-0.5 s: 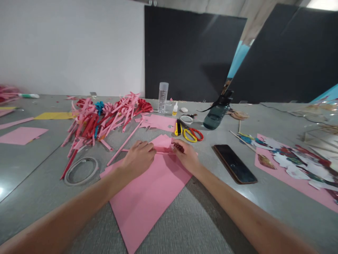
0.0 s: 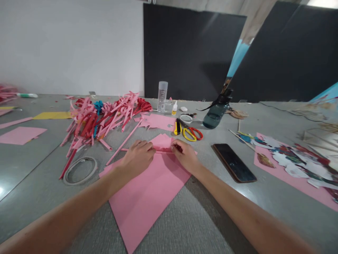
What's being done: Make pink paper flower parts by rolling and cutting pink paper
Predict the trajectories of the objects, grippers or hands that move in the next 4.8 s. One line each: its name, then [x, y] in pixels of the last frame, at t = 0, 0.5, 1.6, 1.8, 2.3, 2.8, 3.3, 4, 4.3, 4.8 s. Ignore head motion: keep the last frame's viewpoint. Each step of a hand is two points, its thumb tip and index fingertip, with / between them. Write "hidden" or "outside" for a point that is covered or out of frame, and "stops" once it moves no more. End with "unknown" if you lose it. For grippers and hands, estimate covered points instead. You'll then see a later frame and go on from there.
left hand: [152, 153]/[152, 155] [152, 153]/[152, 155] [152, 153]/[152, 155] [152, 153]/[152, 155] [152, 153]/[152, 155] [151, 153]/[151, 155] [151, 153]/[151, 155] [152, 151]/[157, 142] [151, 150]/[156, 145] [154, 153]/[158, 146]
right hand: [173, 147]/[171, 149] [173, 147]/[172, 149] [172, 147]/[173, 152] [172, 147]/[173, 152] [173, 148]/[172, 152] [173, 147]/[172, 149] [172, 148]/[171, 150] [169, 155]/[163, 152] [172, 151]/[167, 149] [169, 156]/[161, 153]

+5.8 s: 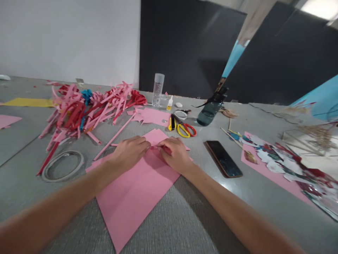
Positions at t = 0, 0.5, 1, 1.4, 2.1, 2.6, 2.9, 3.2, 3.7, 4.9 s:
left hand: [147, 147]/[148, 149] [146, 147]/[147, 149] [145, 147]/[148, 149] [145, 147]/[149, 149] [142, 145]/[147, 146] [140, 148]/[146, 149] [146, 148]/[149, 146] [145, 146]/[148, 144] [149, 149]/[149, 138] [148, 149]/[154, 141]
right hand: [161, 147]/[158, 148] [161, 145]/[156, 146] [162, 145]/[159, 145] [163, 151]/[158, 151] [166, 148]/[158, 143] [163, 150]/[155, 144] [163, 151]/[155, 142] stops

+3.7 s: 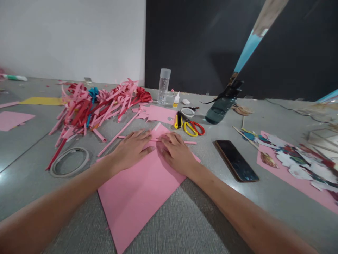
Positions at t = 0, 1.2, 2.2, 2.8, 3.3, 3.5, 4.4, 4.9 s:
rolled pink paper tube: [157, 140] [157, 140] [158, 150] [156, 157] [156, 161] [156, 161] [155, 164] [154, 166]
left hand: [153, 147]/[153, 136] [152, 148]/[159, 139] [159, 164]/[160, 157] [160, 168]/[162, 164] [162, 171]/[163, 163] [165, 176]/[160, 164] [160, 173]/[161, 176] [153, 167]/[157, 169]
right hand: [163, 149]/[159, 140] [165, 150]/[161, 139] [162, 156]/[159, 142] [161, 162]/[157, 147] [159, 165]/[157, 147] [159, 166]/[157, 146] [161, 168]/[157, 147] [155, 169]/[157, 146]

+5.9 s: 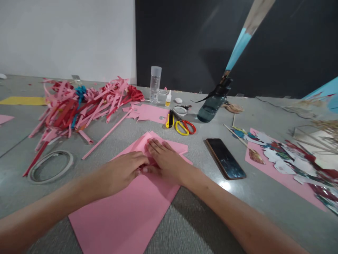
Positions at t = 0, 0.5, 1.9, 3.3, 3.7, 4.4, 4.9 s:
rolled pink paper tube: [142, 167] [143, 167] [144, 159] [147, 149] [148, 146] [148, 143] [148, 141]
left hand: [139, 169]/[147, 173] [141, 167]/[142, 171] [153, 197]/[146, 157] [143, 162]/[149, 156] [142, 161]/[149, 151] [144, 161]/[148, 141] [144, 160]/[148, 141]

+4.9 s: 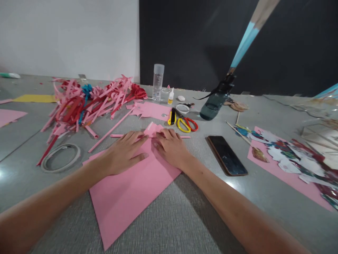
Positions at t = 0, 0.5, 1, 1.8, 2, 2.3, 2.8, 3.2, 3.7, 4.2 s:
rolled pink paper tube: [151, 136] [150, 133] [151, 136] [144, 150] [141, 157] [139, 170] stops
left hand: [147, 154]/[150, 137] [144, 136]/[149, 136] [141, 134]/[147, 136] [130, 152]/[140, 151] [126, 161]/[137, 159] [126, 174]/[139, 172] [132, 175]/[143, 173] stops
right hand: [157, 143]/[155, 135] [163, 140]/[157, 135] [163, 140]/[156, 136] [153, 146]/[152, 141] [155, 143]/[153, 141] [158, 144]/[154, 145] [150, 164]/[147, 168] [144, 166]/[148, 165] [141, 168]/[147, 165] [147, 162]/[147, 164]

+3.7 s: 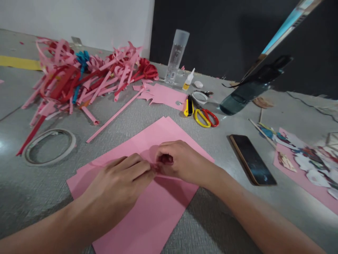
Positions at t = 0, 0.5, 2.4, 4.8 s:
right hand: [154, 170]/[162, 167] [160, 163]/[161, 165] [159, 168]/[162, 167] [156, 169]/[164, 166]

